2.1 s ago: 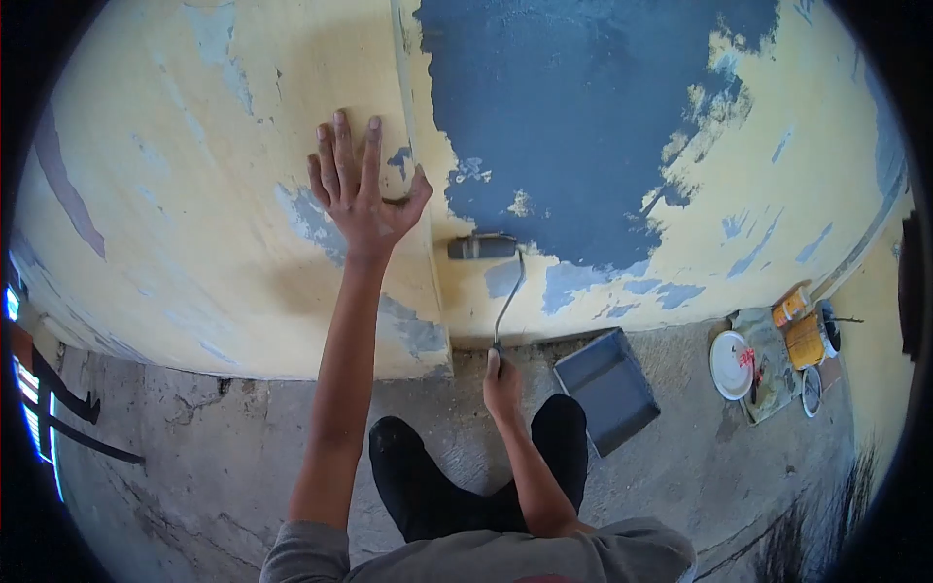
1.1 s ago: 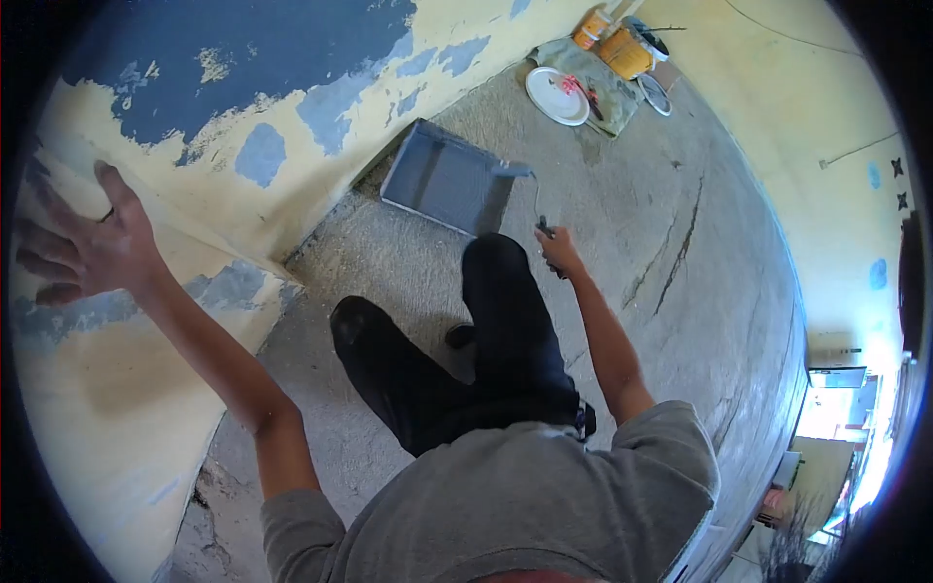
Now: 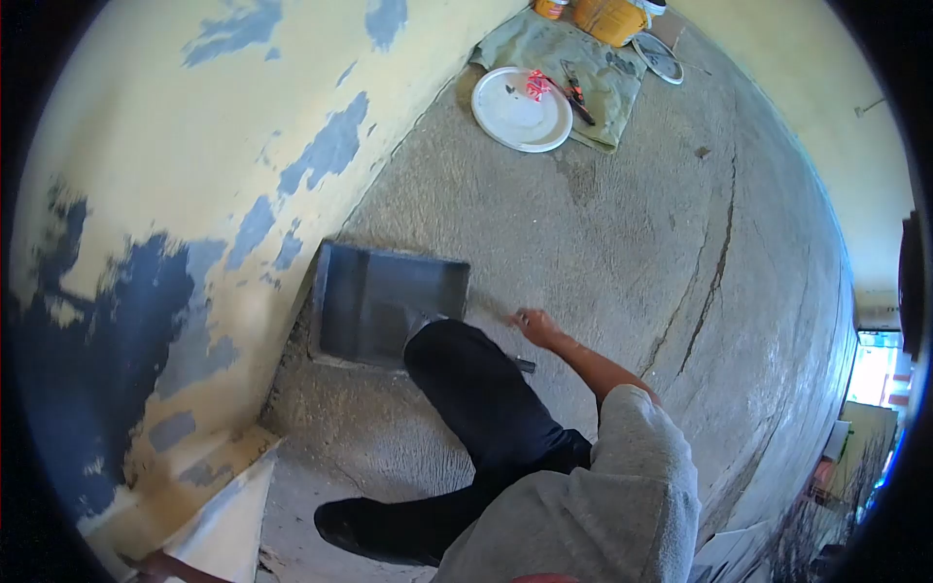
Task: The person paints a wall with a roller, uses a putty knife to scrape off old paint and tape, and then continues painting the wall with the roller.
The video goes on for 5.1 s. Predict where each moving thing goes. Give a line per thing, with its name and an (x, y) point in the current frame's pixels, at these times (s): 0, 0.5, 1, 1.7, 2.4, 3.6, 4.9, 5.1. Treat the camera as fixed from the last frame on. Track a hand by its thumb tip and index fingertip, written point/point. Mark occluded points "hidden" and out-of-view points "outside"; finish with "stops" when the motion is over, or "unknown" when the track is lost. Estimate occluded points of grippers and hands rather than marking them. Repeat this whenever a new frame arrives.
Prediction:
wide putty knife with black and orange handle: (574, 103) (574, 103) (570, 101) (567, 143) (537, 220) (674, 338) (638, 315) (637, 311)
crumpled red and white tape: (536, 85) (536, 85) (536, 85) (557, 105) (502, 209) (547, 247) (539, 305) (539, 305)
right hand: (512, 320)/(518, 319) (568, 157)/(581, 152) (575, 115)/(581, 111) (576, 157)/(571, 165) (555, 244)/(556, 230) (676, 337)/(652, 365) (628, 323)/(645, 313) (622, 324)/(630, 314)

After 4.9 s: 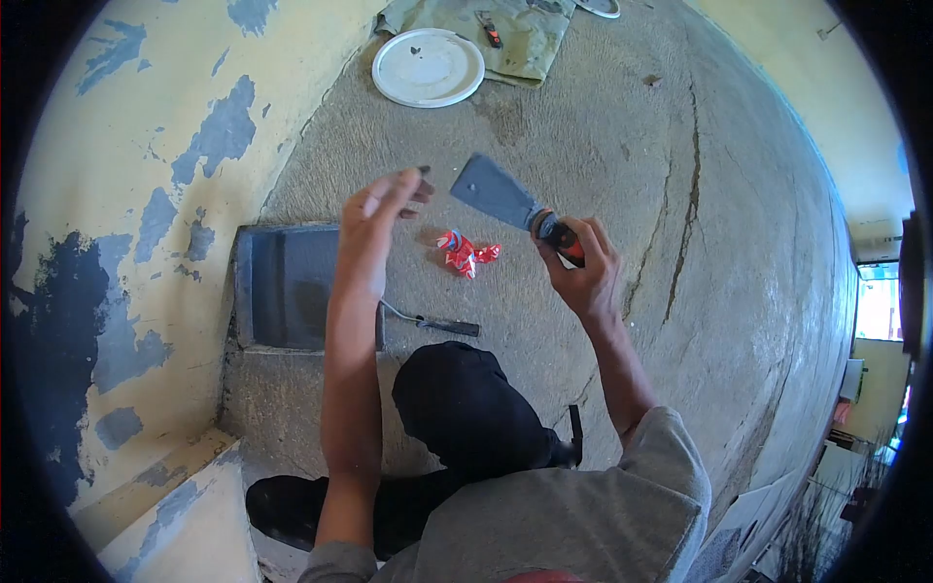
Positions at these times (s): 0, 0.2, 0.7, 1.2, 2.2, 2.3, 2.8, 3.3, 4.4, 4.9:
wide putty knife with black and orange handle: (536, 220) (539, 215) (522, 243) (519, 252) (74, 464) (75, 479) (77, 469) (82, 477) hidden hidden
left hand: (411, 176)/(426, 177) (338, 181)/(392, 171) (405, 274)/(357, 256) (418, 268)/(392, 244) unknown
right hand: (542, 243)/(560, 224) (531, 244)/(544, 231) (517, 265)/(526, 264) (518, 273)/(526, 273) (81, 470)/(84, 461) (83, 489)/(84, 478) (83, 480)/(90, 472) (88, 487)/(100, 486) unknown

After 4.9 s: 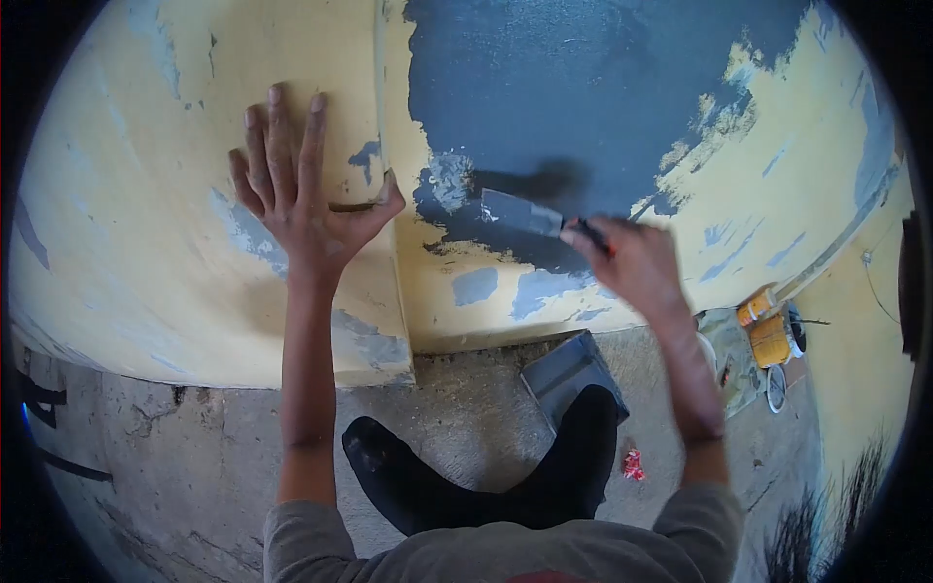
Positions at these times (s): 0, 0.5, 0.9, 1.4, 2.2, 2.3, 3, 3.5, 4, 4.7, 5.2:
wide putty knife with black and orange handle: (558, 226) (495, 171) (522, 119) (487, 264) (444, 252) (439, 249) (464, 263) (467, 248) (469, 239) (459, 232) (455, 245)
left hand: (389, 167)/(326, 98) (387, 171)/(324, 102) (384, 175)/(327, 107) (384, 166)/(327, 100) (388, 173)/(327, 104) (387, 173)/(332, 104) (384, 171)/(333, 105) (389, 180)/(333, 116) (389, 183)/(329, 117) (388, 179)/(325, 115) (392, 188)/(330, 127)
right hand: (575, 238)/(589, 228) (540, 169)/(550, 171) (560, 148)/(572, 157) (487, 281)/(479, 285) (441, 263)/(424, 273) (442, 253)/(426, 263) (465, 270)/(448, 278) (466, 255)/(459, 263) (467, 252)/(463, 259) (458, 242)/(456, 245) (450, 252)/(440, 267)

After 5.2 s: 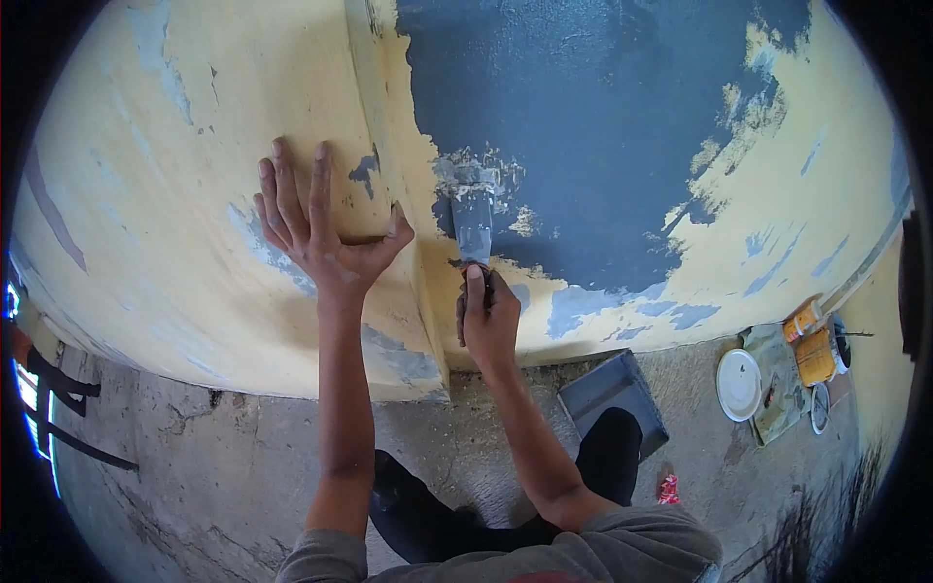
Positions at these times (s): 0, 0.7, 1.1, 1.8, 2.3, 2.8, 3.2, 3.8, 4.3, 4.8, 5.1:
wide putty knife with black and orange handle: (475, 259) (467, 257) (467, 253) (461, 231) (462, 218) (467, 226) (468, 227) (492, 291) (476, 263) (478, 257) (554, 321)
left hand: (397, 202)/(327, 144) (399, 202)/(330, 141) (397, 203)/(327, 142) (387, 209)/(330, 146) (396, 210)/(349, 147) (400, 214)/(354, 151) (391, 214)/(352, 152) (397, 209)/(354, 152) (398, 212)/(355, 153) (399, 216)/(360, 158) (399, 223)/(363, 175)
right hand: (469, 267)/(462, 282) (467, 267)/(459, 281) (468, 258)/(458, 280) (458, 242)/(446, 268) (460, 233)/(447, 253) (469, 240)/(458, 264) (469, 244)/(459, 258) (493, 299)/(488, 317) (476, 273)/(457, 294) (487, 274)/(472, 301) (566, 337)/(553, 346)

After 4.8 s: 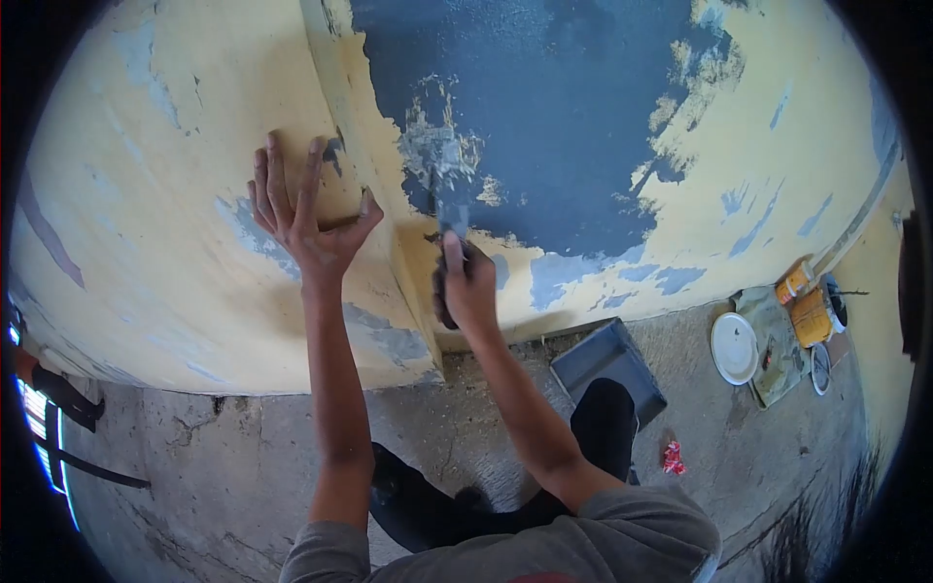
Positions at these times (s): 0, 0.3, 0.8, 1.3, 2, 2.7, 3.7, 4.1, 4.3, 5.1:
small paint roller with wire frame and dark handle: hidden hidden (639, 429) (639, 429) (639, 429) (635, 438) (644, 393) (651, 429) (678, 387) (530, 121)
wide putty knife with black and orange handle: (452, 230) (532, 287) (681, 419) (660, 411) (683, 429) (684, 387) stops
left hand: (366, 190)/(327, 141) (368, 198)/(330, 155) (371, 209)/(321, 187) (384, 212)/(329, 191) (347, 202)/(293, 185) (372, 201)/(321, 181) (375, 215)/(330, 189) (380, 221)/(348, 190) (380, 227)/(365, 198) (379, 232)/(371, 207)
right hand: (455, 240)/(445, 268) (539, 296)/(528, 307) (682, 421)/(681, 422) (662, 413)/(668, 410) (688, 430)/(683, 435) (626, 472)/(634, 469) (650, 439)/(650, 438) (657, 463)/(657, 466) (651, 458)/(656, 454) (503, 264)/(513, 248)

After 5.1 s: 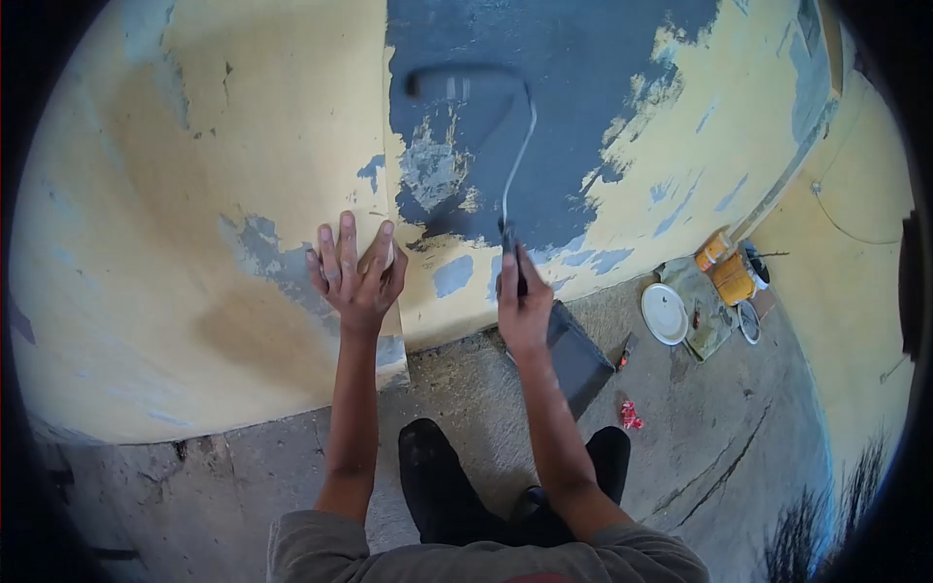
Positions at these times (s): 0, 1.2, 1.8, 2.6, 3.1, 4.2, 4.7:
small paint roller with wire frame and dark handle: (525, 143) (510, 244) (513, 215) (494, 173) (496, 163) (516, 115) (508, 146)
left hand: (388, 245)/(387, 222) (383, 164)/(339, 114) (385, 166)/(341, 114) (387, 162)/(339, 114) (392, 163)/(342, 114) stops
right hand: (508, 265)/(508, 250) (488, 314)/(483, 337) (485, 299)/(482, 319) (468, 282)/(467, 303) (464, 271)/(457, 292) (480, 222)/(468, 251) (480, 247)/(473, 271)

